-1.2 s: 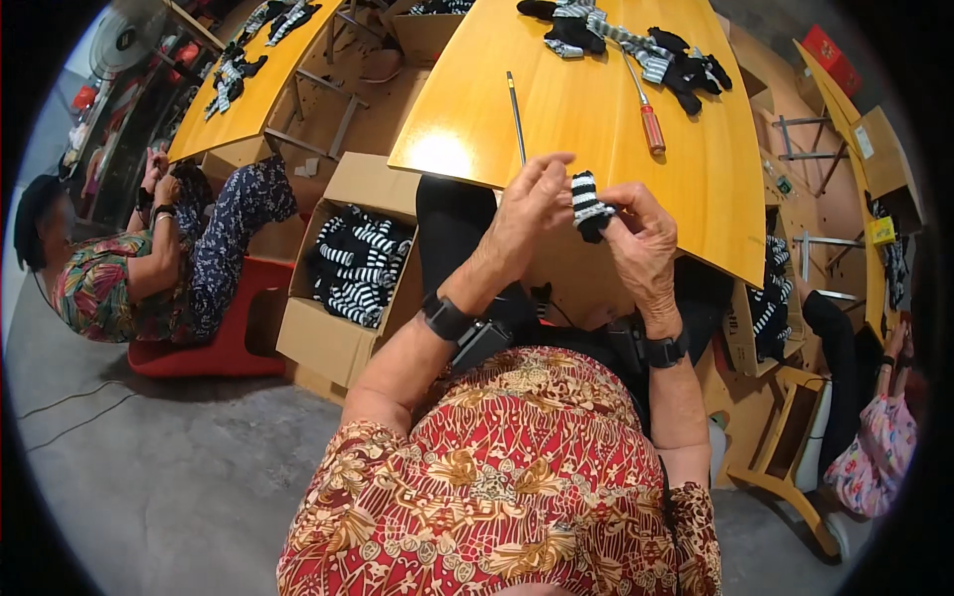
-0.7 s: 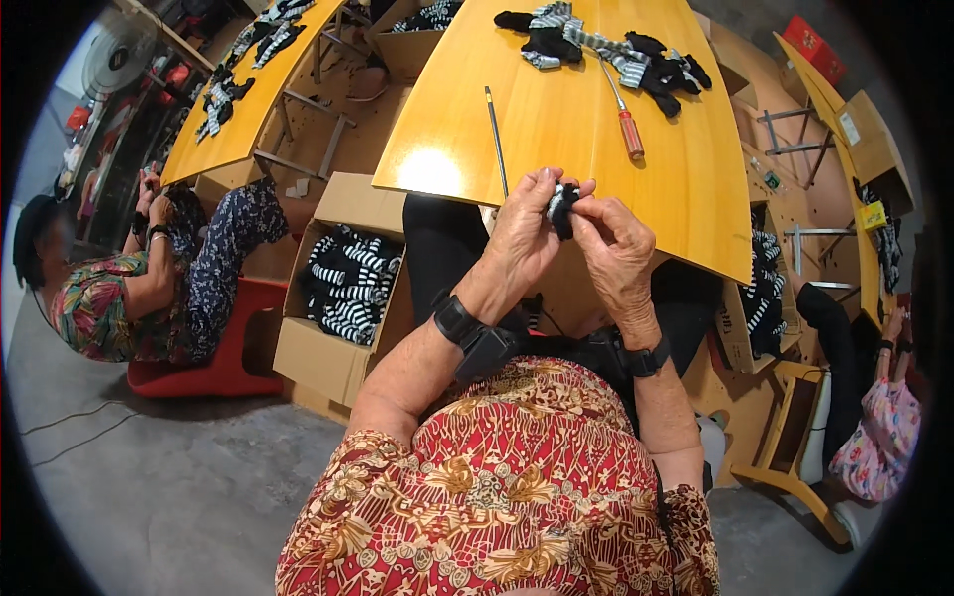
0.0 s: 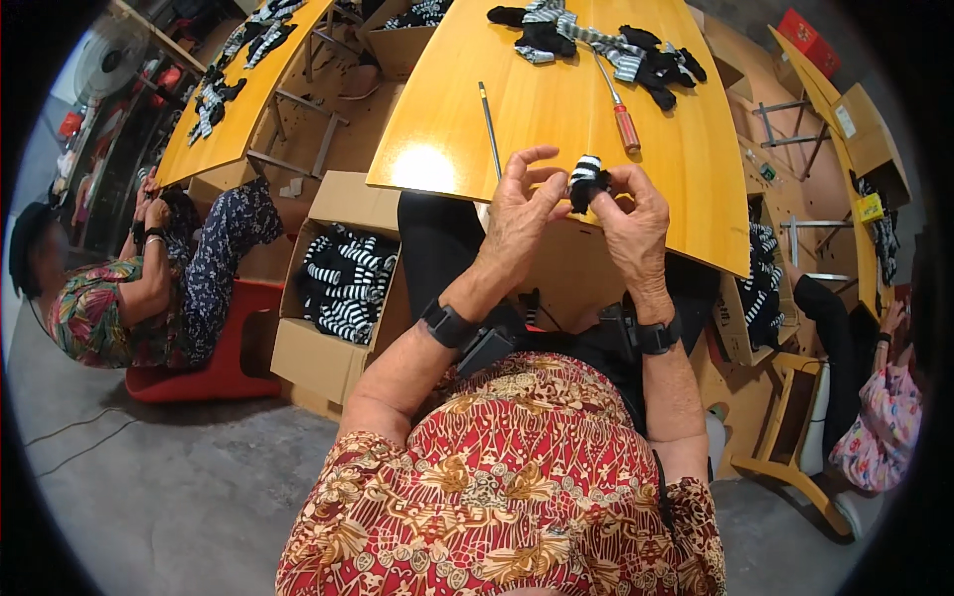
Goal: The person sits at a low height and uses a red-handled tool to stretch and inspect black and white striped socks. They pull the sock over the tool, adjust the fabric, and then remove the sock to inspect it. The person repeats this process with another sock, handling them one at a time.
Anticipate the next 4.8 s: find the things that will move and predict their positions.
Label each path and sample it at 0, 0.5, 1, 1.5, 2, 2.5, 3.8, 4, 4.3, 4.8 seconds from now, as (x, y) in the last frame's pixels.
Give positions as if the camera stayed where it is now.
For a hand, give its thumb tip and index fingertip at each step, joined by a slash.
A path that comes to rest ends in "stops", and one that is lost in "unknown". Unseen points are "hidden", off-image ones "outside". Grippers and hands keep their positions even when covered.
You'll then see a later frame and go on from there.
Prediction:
black and white striped sock: (586, 183) (581, 182) (590, 211) (570, 204) (573, 199) (566, 206) (579, 201) (584, 170) (589, 189) (587, 199)
left hand: (565, 171)/(567, 159) (567, 178)/(567, 178) (580, 198)/(578, 197) (569, 202)/(568, 188) (564, 197)/(565, 192) (567, 219)/(570, 211) (564, 154)/(580, 159) (573, 140)/(571, 139) (583, 181)/(576, 175) (580, 190)/(578, 185)
right hand: (595, 190)/(600, 181) (593, 203)/(596, 189) (599, 202)/(602, 192) (586, 205)/(587, 203) (584, 208)/(588, 199) (586, 205)/(586, 197) (584, 195)/(584, 183) (593, 179)/(599, 181) (599, 183)/(603, 191) (607, 201)/(608, 201)

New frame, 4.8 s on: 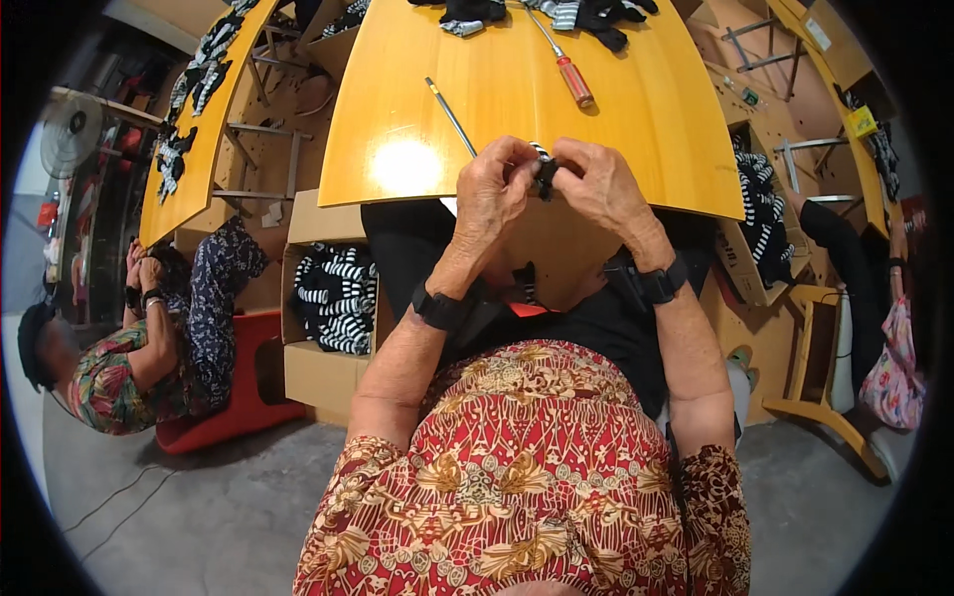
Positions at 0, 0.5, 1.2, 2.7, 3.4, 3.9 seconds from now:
black and white striped sock: (544, 171) (542, 175) (545, 162) (551, 147) (525, 151) (491, 125)
left hand: (534, 164)/(531, 159) (539, 170)/(544, 159) (530, 159)/(531, 148) (536, 145)/(536, 144) (509, 107)/(544, 100) (458, 98)/(476, 98)
right hand: (566, 170)/(568, 169) (557, 177)/(566, 184) (561, 130)/(556, 147) (557, 148)/(559, 133) (545, 164)/(545, 153) (566, 82)/(571, 57)

